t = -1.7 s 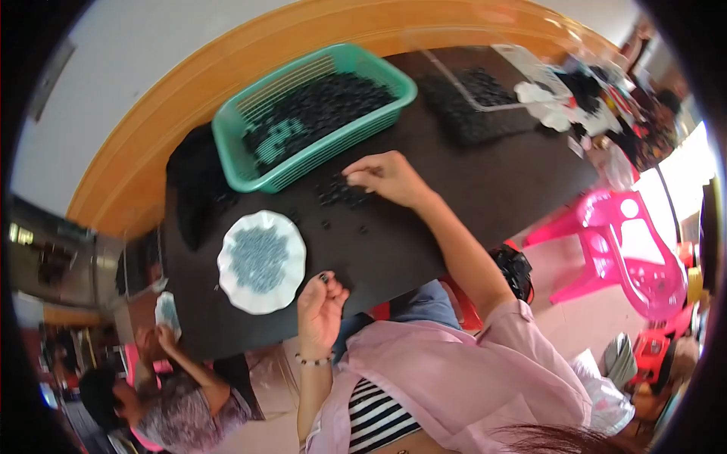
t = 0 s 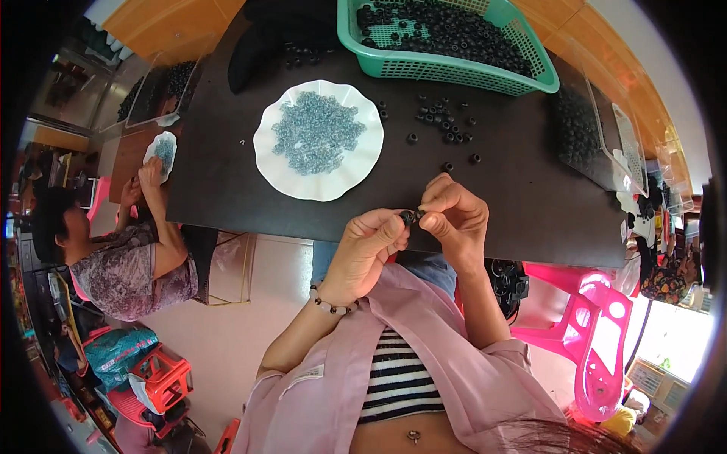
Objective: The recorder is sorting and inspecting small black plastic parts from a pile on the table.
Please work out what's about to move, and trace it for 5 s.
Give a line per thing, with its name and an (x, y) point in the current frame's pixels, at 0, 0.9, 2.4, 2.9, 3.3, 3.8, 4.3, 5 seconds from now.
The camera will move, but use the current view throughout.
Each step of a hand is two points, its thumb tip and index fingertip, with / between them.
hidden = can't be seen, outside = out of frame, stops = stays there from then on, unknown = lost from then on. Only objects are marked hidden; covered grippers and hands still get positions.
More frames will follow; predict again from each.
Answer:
black plastic socket part: (407, 217) (403, 223) (421, 288) (407, 246) (402, 237) (405, 241) (402, 242) (401, 246)
left hand: (390, 216)/(404, 222) (399, 226)/(406, 220) (419, 293)/(413, 283) (403, 249)/(403, 256) (396, 241)/(400, 245) (397, 244)/(402, 246) (403, 246)/(399, 245) (395, 247)/(398, 250)
right hand: (420, 222)/(426, 214) (407, 232)/(419, 222) (427, 307)/(411, 277) (418, 252)/(395, 237) (429, 234)/(393, 223) (421, 241)/(405, 221) (407, 245)/(414, 236) (423, 243)/(405, 230)

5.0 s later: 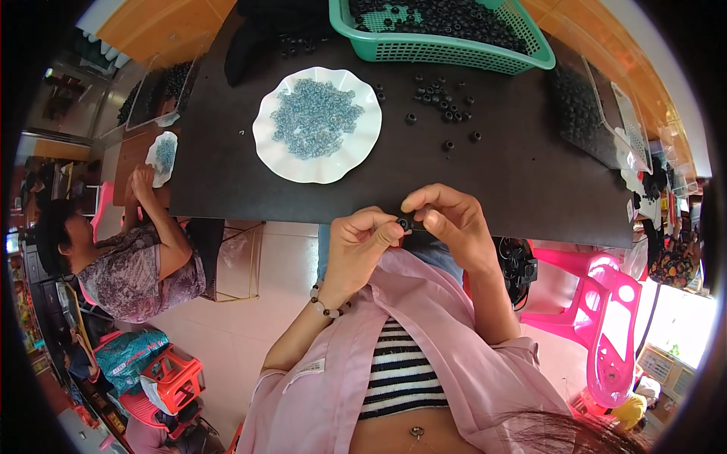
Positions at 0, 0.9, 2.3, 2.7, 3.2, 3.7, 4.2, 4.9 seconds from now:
black plastic socket part: (467, 116) (467, 116) (467, 116) (467, 116) (458, 109) (410, 179) (402, 191) (404, 194)
left hand: (398, 225)/(402, 229) (402, 223)/(398, 240) (401, 200)/(401, 197) (400, 196)/(399, 194) (398, 195)/(401, 189) (390, 180)/(410, 183) (390, 192)/(398, 186) (394, 196)/(413, 196)
right hand: (427, 218)/(408, 208) (409, 233)/(396, 214) (580, 88)/(584, 78) (479, 119)/(473, 108) (465, 120)/(459, 105) (412, 191)/(415, 167) (405, 205)/(406, 182) (407, 205)/(402, 186)

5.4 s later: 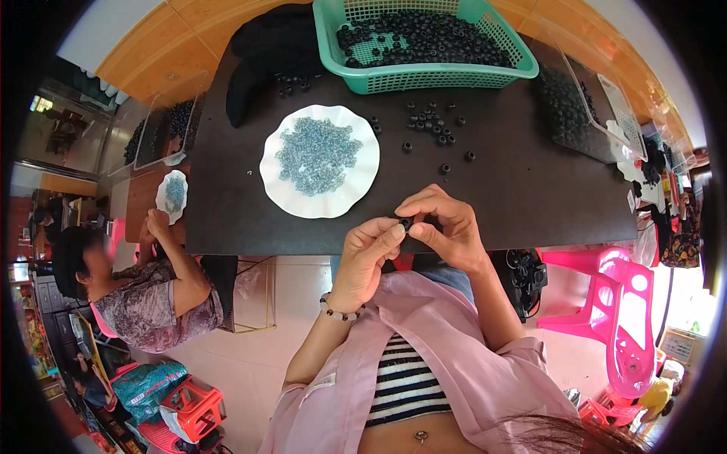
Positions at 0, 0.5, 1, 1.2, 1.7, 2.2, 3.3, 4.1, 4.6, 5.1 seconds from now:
black plastic socket part: (406, 224) (414, 221) (408, 222) (406, 226) (404, 230) (354, 224) hidden hidden hidden (361, 228)
left hand: (396, 228)/(404, 228) (400, 222)/(414, 222) (394, 217)/(407, 226) (392, 221)/(402, 232) (382, 225)/(398, 234) (342, 228)/(359, 224) (357, 258)/(378, 258) (368, 235)/(386, 235) (370, 225)/(384, 227) (351, 226)/(373, 226)
right hand: (410, 232)/(406, 216) (420, 227)/(412, 212) (412, 230)/(411, 212) (408, 235)/(407, 217) (407, 237)/(403, 220) (381, 190)/(372, 180) (331, 187)/(320, 180) (331, 185)/(328, 174) (338, 158)/(331, 152) (333, 154)/(330, 146)

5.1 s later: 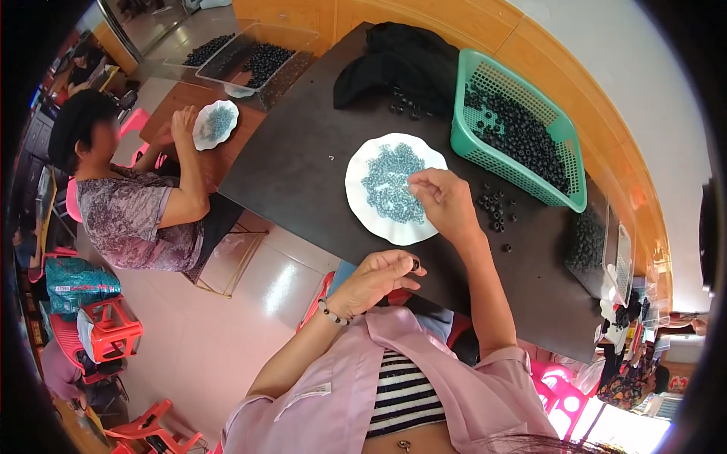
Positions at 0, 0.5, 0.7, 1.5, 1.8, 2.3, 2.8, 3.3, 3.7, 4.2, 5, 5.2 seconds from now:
black plastic socket part: (415, 264) (415, 266) (414, 267) (414, 267) (414, 268) (413, 267) (414, 267) (414, 266) (413, 269) (407, 280) (397, 297) (393, 291)
small clear bluish ring: hidden hidden hidden hidden hidden hidden hidden hidden hidden hidden (380, 216) (407, 251)
right hand: (414, 189)/(415, 181) (396, 191)/(386, 185) (396, 192)/(385, 186) (402, 191)/(401, 184) (420, 189)/(419, 175) (422, 198)/(415, 192) (398, 192)/(388, 187) (404, 189)/(398, 184) (397, 194)/(388, 191) (387, 211)/(379, 207) (387, 218)/(391, 215) (408, 254)/(412, 252)

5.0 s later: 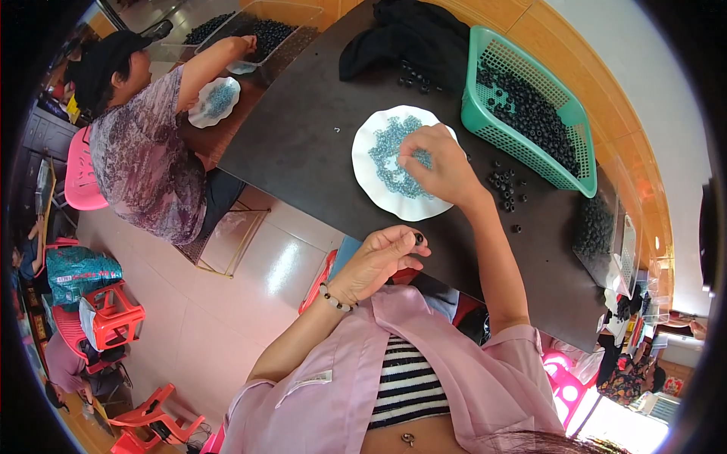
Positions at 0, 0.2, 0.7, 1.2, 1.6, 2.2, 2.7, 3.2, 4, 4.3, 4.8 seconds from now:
black plastic socket part: (418, 238) (414, 230) (439, 226) (448, 220) (445, 219) (437, 218) stops
small clear bluish ring: (401, 160) (430, 186) (454, 223) (463, 217) (453, 217) hidden hidden hidden hidden hidden hidden
small black plastic cap: hidden hidden hidden hidden hidden hidden hidden hidden (504, 166) (518, 168) (508, 189)
left hand: (411, 237)/(423, 244) (406, 228)/(417, 235) (431, 222)/(438, 228) (440, 214)/(444, 225) (438, 215)/(441, 226) (436, 217)/(440, 221) (433, 207)/(437, 219) stops
right hand: (408, 162)/(411, 160) (431, 188)/(434, 188) (460, 228)/(458, 227) (468, 217)/(464, 220) (458, 217)/(456, 221) (450, 218)/(449, 205) (532, 208)/(533, 204) (527, 197)/(524, 191) (507, 170)/(509, 167) (526, 171)/(518, 165) (515, 193)/(504, 184)

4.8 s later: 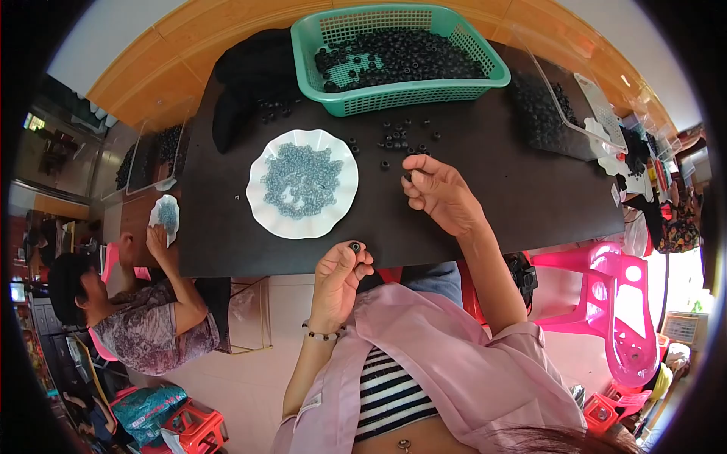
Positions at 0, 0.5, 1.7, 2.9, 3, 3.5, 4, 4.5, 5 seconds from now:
black plastic socket part: (356, 246) (357, 249) (364, 251) (372, 270) (369, 264) (371, 264) (373, 269) (376, 274) (372, 268)
small black plastic cap: (408, 174) (403, 184) (375, 248) (378, 270) (375, 265) hidden hidden hidden hidden
left hand: (344, 248)/(359, 251) (345, 248)/(362, 251) (352, 255)/(366, 251) (370, 273)/(375, 268) (365, 265)/(373, 268) (357, 262)/(374, 273) (360, 269)/(375, 278) (361, 269)/(377, 283) (356, 269)/(374, 276)
right hand: (417, 173)/(402, 170) (412, 182)/(404, 180) (382, 250)/(373, 226) (383, 291)/(354, 265) (381, 285)/(356, 259) (377, 279)/(360, 256) (375, 288)/(364, 261) (379, 292)/(371, 265) (372, 282)/(366, 259)

